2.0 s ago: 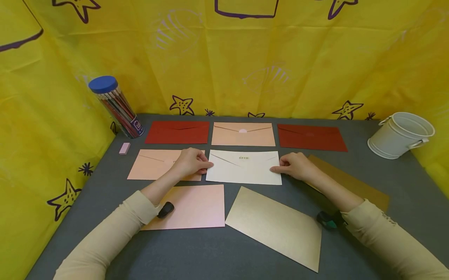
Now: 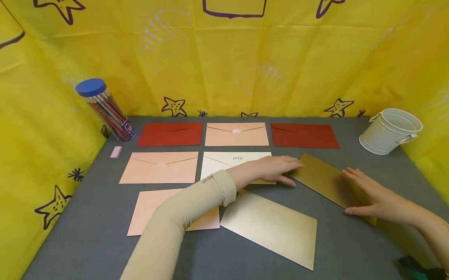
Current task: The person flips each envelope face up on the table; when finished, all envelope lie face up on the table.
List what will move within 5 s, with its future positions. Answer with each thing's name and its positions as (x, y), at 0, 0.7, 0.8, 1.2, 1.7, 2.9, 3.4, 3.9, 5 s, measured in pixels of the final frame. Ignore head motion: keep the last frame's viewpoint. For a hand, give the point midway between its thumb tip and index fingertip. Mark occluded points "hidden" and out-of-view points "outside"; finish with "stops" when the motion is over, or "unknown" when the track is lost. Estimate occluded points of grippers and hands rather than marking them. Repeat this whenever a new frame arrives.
dark gold envelope: (332, 185) (335, 186) (335, 186) (335, 186) (338, 184) (336, 172) (331, 167) (320, 169) (317, 171)
left hand: (299, 177) (301, 173) (300, 174) (301, 174) (301, 174) (294, 160) (292, 159) (283, 165) (280, 167)
right hand: (345, 191) (362, 202) (361, 202) (362, 202) (362, 200) (367, 184) (364, 179) (355, 173) (350, 173)

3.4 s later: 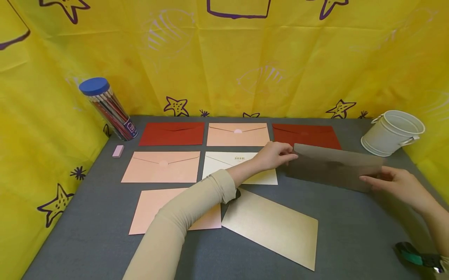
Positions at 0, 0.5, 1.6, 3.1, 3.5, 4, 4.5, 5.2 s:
dark gold envelope: (334, 167) (323, 170) (320, 172) stops
shiny pink envelope: (154, 209) (154, 209) (154, 209) (154, 209) (154, 209) (176, 212) (176, 211) (168, 206)
left hand: (294, 160) (285, 166) (281, 168) (193, 218) (156, 220) (149, 219) (148, 223) (125, 211)
right hand: (366, 180) (357, 175) (352, 174) (235, 198) (212, 214) (207, 215) (207, 216) (205, 202)

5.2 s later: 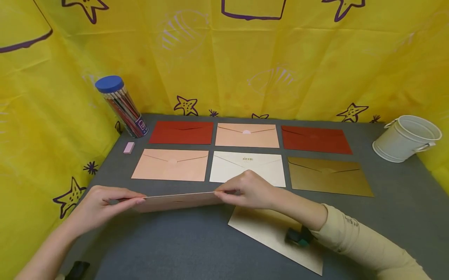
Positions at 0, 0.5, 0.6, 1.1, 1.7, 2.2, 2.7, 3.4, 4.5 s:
shiny pink envelope: (179, 201) (174, 201) (169, 202) (156, 208) (155, 211) (155, 210) (155, 210) (156, 211) (155, 203)
left hand: (136, 206) (129, 196) (126, 192) (120, 185) (122, 190) (123, 190) (124, 190) (124, 190) (238, 219)
right hand: (214, 200) (210, 192) (208, 192) (193, 195) (194, 198) (194, 197) (195, 196) (197, 194) (288, 236)

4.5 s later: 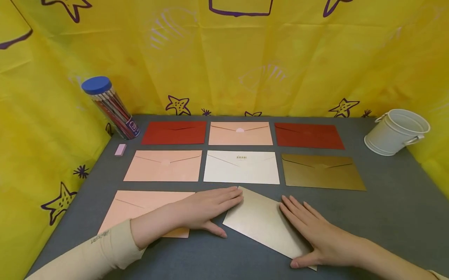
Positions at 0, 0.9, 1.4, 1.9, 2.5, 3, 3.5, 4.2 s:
shiny pale gold envelope: (272, 225) (273, 222) (274, 218) (259, 205) (243, 208) (240, 213) stops
left hand: (233, 219) (239, 219) (234, 215) (222, 198) (208, 190) (206, 194) stops
right hand: (282, 234) (290, 236) (294, 231) (291, 208) (270, 196) (266, 199) stops

